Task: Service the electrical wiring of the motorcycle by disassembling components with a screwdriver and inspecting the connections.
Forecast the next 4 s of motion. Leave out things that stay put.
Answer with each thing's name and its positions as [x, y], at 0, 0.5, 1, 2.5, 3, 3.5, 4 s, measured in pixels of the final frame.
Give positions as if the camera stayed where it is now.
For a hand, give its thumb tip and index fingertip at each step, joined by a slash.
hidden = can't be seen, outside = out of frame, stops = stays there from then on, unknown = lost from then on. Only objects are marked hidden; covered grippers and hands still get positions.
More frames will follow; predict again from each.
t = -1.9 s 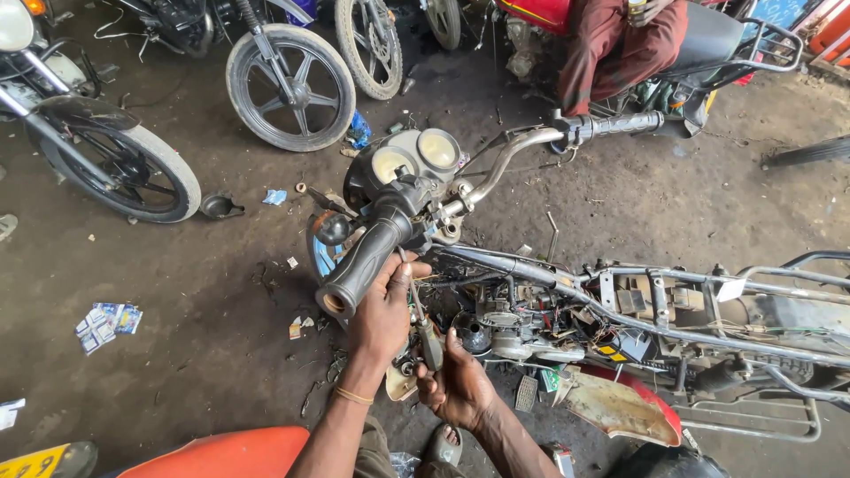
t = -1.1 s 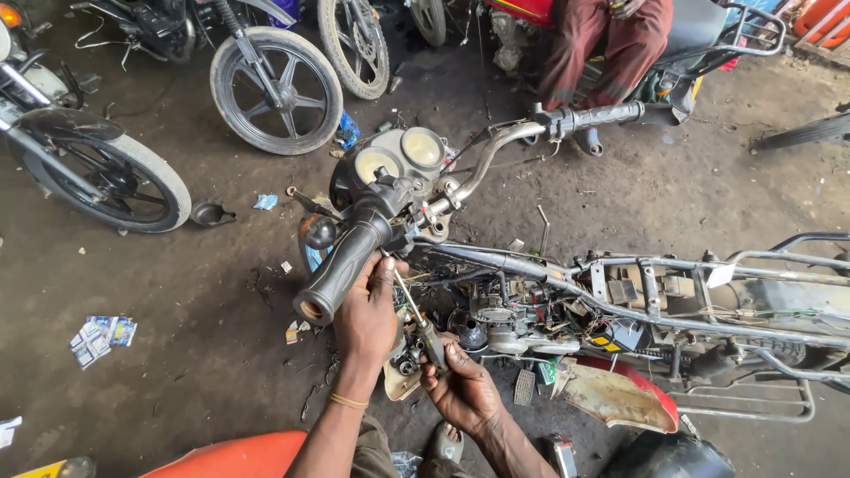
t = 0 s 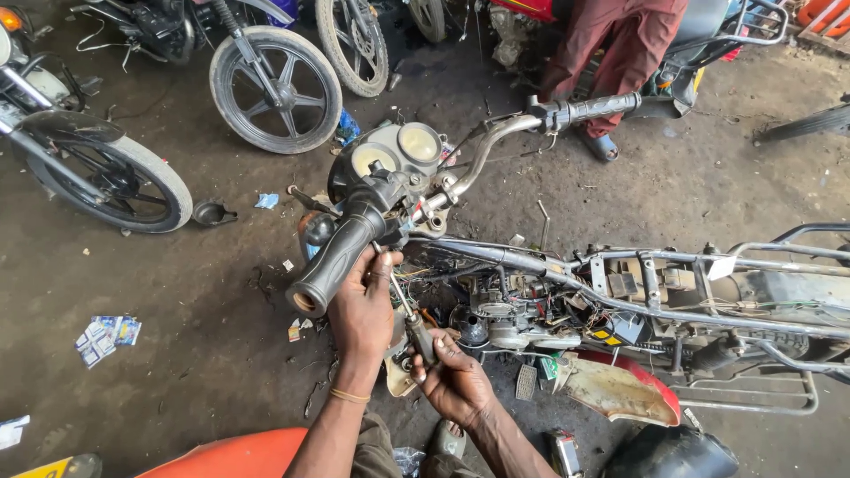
right hand: [435, 349]/[427, 336] [431, 337]/[412, 340] [427, 328]/[399, 340] [429, 323]/[417, 322] [426, 329]/[425, 319] [427, 328]/[427, 319] [425, 332]/[417, 327]

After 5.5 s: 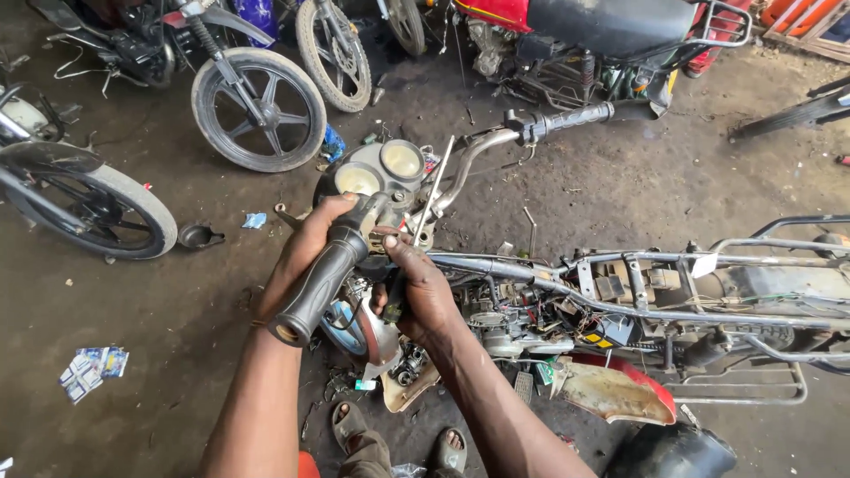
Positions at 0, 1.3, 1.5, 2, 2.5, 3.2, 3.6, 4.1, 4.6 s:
black-handled screwdriver: [416, 242] [401, 347] [408, 356] [402, 366] [386, 382] [408, 352] [411, 341] [420, 351] [403, 372]
black handlebar switch housing: [363, 223] [373, 357] [374, 365] [374, 372] [368, 400] [393, 348] [389, 345] [394, 357] [373, 369]
left hand: [369, 191]/[370, 217] [351, 348]/[373, 361] [353, 358]/[374, 361] [367, 373]/[371, 369] [359, 407]/[365, 388] [385, 356]/[389, 345] [387, 364]/[386, 346] [395, 384]/[393, 358] [359, 378]/[368, 372]
right hand: [385, 239]/[378, 233] [377, 363]/[385, 329] [384, 369]/[389, 333] [387, 375]/[386, 349] [376, 393]/[377, 387] [400, 360]/[398, 348] [401, 352]/[396, 342] [406, 361]/[402, 351] [389, 382]/[386, 372]

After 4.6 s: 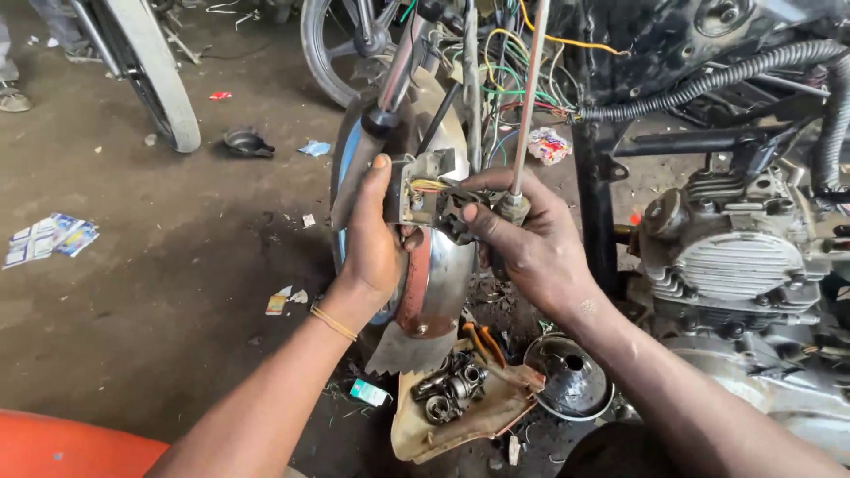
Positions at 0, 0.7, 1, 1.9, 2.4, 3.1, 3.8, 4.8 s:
black-handled screwdriver: [515, 191] [511, 197] [511, 199] [497, 204] [509, 194] [481, 213] [473, 215] [513, 195]
black handlebar switch housing: [428, 197] [419, 205] [422, 204] [412, 205] [423, 210] [404, 206] [397, 206] [392, 206]
left hand: [394, 152]/[416, 183] [376, 157]/[411, 186] [380, 155]/[421, 190] [361, 167]/[415, 197] [397, 177]/[417, 199] [337, 159]/[398, 182] [316, 153]/[407, 175] [312, 140]/[401, 166]
right hand: [467, 207]/[465, 184] [460, 213]/[454, 190] [468, 212]/[460, 191] [457, 221]/[456, 193] [464, 211]/[461, 191] [445, 234]/[448, 202] [434, 236]/[449, 196] [468, 218]/[463, 194]

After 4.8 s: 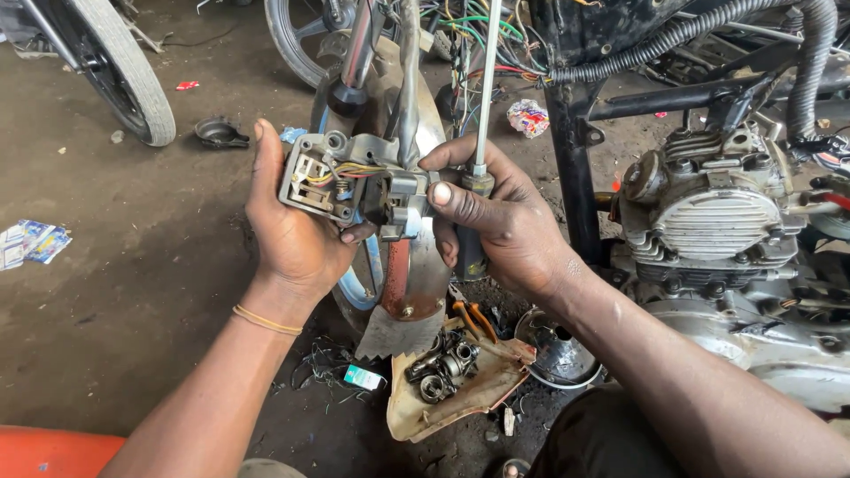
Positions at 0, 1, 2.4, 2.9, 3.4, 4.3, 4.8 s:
black-handled screwdriver: [479, 166] [482, 166] [472, 166] [495, 161] [476, 159] [459, 163] [462, 161]
black handlebar switch housing: [352, 186] [368, 183] [383, 202] [401, 191] [385, 166] [381, 153] [393, 153]
left hand: [255, 118]/[360, 142] [277, 119]/[376, 150] [307, 130]/[350, 166] [380, 245]/[372, 116] [315, 158]/[378, 150] [284, 99]/[363, 49] [315, 86]/[361, 163]
right hand: [433, 193]/[427, 169] [441, 194]/[436, 168] [438, 191]/[429, 164] [447, 160]/[453, 173] [452, 150]/[464, 183] [440, 167]/[454, 189] [451, 163]/[458, 193]

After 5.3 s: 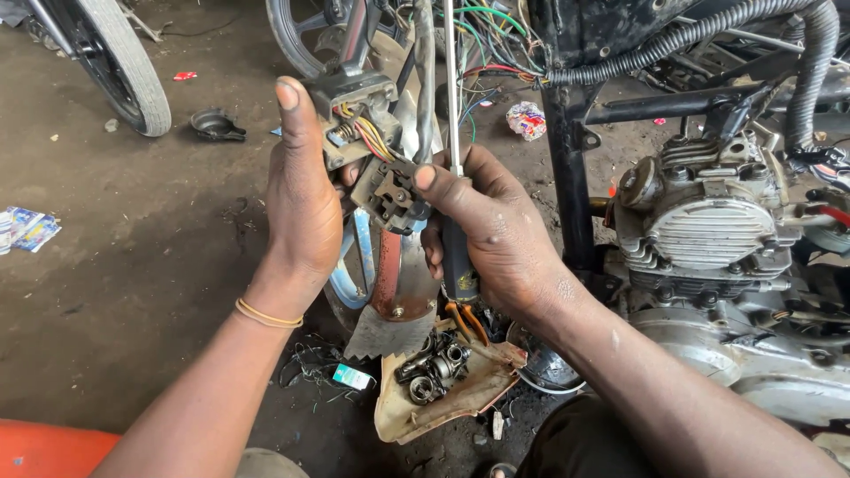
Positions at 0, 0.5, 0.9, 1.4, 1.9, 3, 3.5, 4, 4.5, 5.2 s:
black-handled screwdriver: [454, 162] [452, 161] [450, 158] [451, 158] [462, 160] [448, 173] [439, 225] [462, 390] [456, 392] [449, 395]
black handlebar switch housing: [369, 149] [375, 150] [387, 155] [382, 150] [375, 149] [360, 153] [352, 161] [360, 166] [372, 188] [390, 201]
left hand: [278, 88]/[362, 137] [293, 92]/[356, 113] [334, 75]/[304, 168] [318, 64]/[382, 69] [282, 75]/[359, 140] [266, 85]/[352, 116] [287, 79]/[330, 162] [290, 115]/[335, 170] [303, 131]/[353, 163] [333, 132]/[384, 162]
right hand: [422, 174]/[432, 175] [435, 171]/[447, 188] [450, 159]/[426, 198] [446, 152]/[436, 197] [439, 159]/[438, 178] [410, 211]/[417, 174] [418, 240]/[418, 256] [449, 395]/[453, 397] [439, 410]/[445, 407] [586, 11]/outside

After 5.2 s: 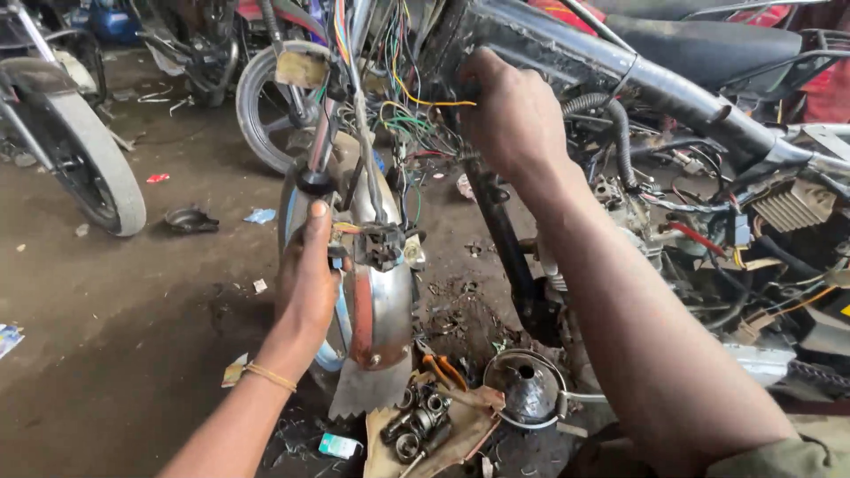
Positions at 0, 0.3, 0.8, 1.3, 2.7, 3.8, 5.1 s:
black handlebar switch housing: [361, 243] [376, 225] [366, 212] [371, 218] hidden hidden hidden
loose yellow wire: [421, 102] [406, 63] [421, 49] [436, 40] [395, 73] [406, 87] [411, 94]
thin red and black wire: [433, 154] [433, 154] [433, 154] [433, 154] [422, 138] [439, 156] [424, 167]
left hand: [319, 198]/[355, 218] [342, 212]/[366, 229] [334, 193]/[358, 225] [332, 195]/[326, 222] [425, 141]/[425, 132] [420, 160]/[429, 171] [416, 148]/[420, 155]
right hand: [479, 110]/[468, 84] [465, 111]/[458, 114] [462, 92]/[458, 92] [473, 66]/[506, 94] [432, 129]/[443, 131] [450, 135]/[458, 136] [425, 174]/[427, 161]

